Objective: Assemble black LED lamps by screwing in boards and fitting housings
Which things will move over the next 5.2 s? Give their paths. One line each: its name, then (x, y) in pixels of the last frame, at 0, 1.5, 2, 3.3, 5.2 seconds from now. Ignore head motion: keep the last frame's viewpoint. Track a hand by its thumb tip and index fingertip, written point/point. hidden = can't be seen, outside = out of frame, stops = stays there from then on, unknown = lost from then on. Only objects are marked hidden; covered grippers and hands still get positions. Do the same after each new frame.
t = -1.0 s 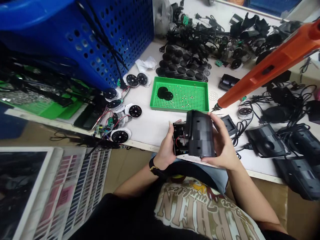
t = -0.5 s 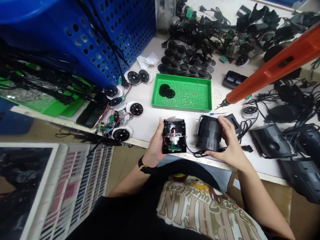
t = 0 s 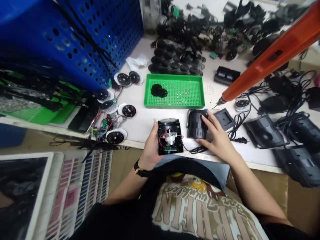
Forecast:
black lamp housing half with lens: (170, 136) (178, 135) (179, 138) (185, 153) (161, 129)
LED module with circuit board and cord: (170, 139) (178, 137) (180, 144) (184, 164) outside
left hand: (157, 123)/(175, 123) (158, 117)/(171, 109) (160, 120)/(176, 111) unknown
right hand: (198, 140)/(200, 117) (199, 149)/(199, 139) (190, 158)/(188, 156) (190, 154)/(202, 145) outside/(317, 138)

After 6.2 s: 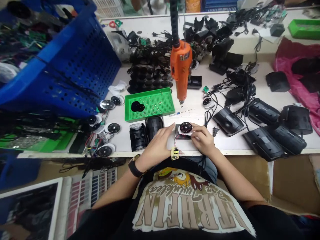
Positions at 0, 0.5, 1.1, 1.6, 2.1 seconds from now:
orange electric screwdriver: (181, 69) (181, 69) (188, 90) (223, 101) (237, 99)
black square holder jig: (182, 132) (170, 128) stops
left hand: (178, 148)/(177, 123) (169, 150)/(179, 147) (165, 137)/(169, 133) (189, 136)/(189, 125) (193, 139)/(192, 135)
right hand: (192, 135)/(191, 138) (202, 129)/(199, 133) (173, 93)/(171, 81) (213, 113)/(205, 88) (242, 100)/(215, 83)

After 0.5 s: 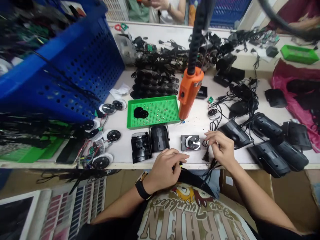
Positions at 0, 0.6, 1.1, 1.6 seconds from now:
orange electric screwdriver: (190, 92) (205, 102) (245, 118) (262, 118)
left hand: (177, 162)/(188, 159) (175, 149)/(179, 145) (197, 147)/(198, 136) (203, 151)/(201, 147)
right hand: (212, 141)/(210, 146) (202, 109)/(192, 94) (249, 134)/(232, 105) (289, 126)/(250, 103)

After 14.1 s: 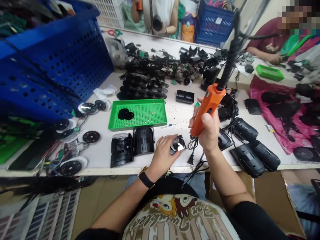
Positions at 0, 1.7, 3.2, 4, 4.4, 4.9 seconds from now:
LED module with circuit board and cord: (177, 145) (166, 149) (165, 150) (164, 150) (170, 151) (173, 148)
black perforated round disc: (178, 144) (174, 146) (174, 145) (172, 145) (154, 118) (154, 120)
orange electric screwdriver: (207, 110) (216, 140) (212, 136) (222, 138) (235, 132) (223, 125)
left hand: (181, 148)/(179, 136) (181, 150)/(178, 138) (181, 150)/(178, 138) (180, 148)/(177, 139) (158, 121)/(159, 117) (172, 141)/(175, 134)
right hand: (203, 114)/(199, 109) (185, 139)/(189, 125) (184, 136)/(187, 133) (202, 136)/(207, 119) (214, 128)/(224, 116) (198, 132)/(204, 117)

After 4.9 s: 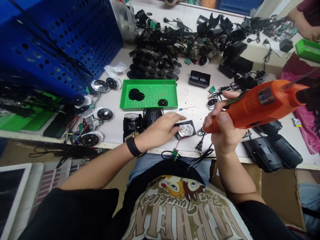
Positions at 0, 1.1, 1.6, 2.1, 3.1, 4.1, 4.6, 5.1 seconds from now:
LED module with circuit board and cord: (185, 130) (193, 128) (190, 126) (195, 129) (186, 131) (179, 134) (179, 133) (179, 131)
orange electric screwdriver: (253, 108) (251, 112) (252, 114) (235, 113) (205, 117) (205, 133) (203, 126) (217, 96)
left hand: (181, 126)/(186, 118) (190, 138)/(192, 121) (192, 129)/(191, 119) (188, 126)/(185, 120) (180, 128)/(178, 122) (180, 129)/(181, 124) (180, 131)/(182, 126) (183, 133)/(183, 123)
right hand: (217, 115)/(226, 97) (220, 114)/(229, 102) (225, 114)/(233, 103) (220, 108)/(222, 101) (191, 120)/(194, 111) (204, 143)/(193, 119) (204, 140)/(192, 115) (212, 102)/(206, 89)

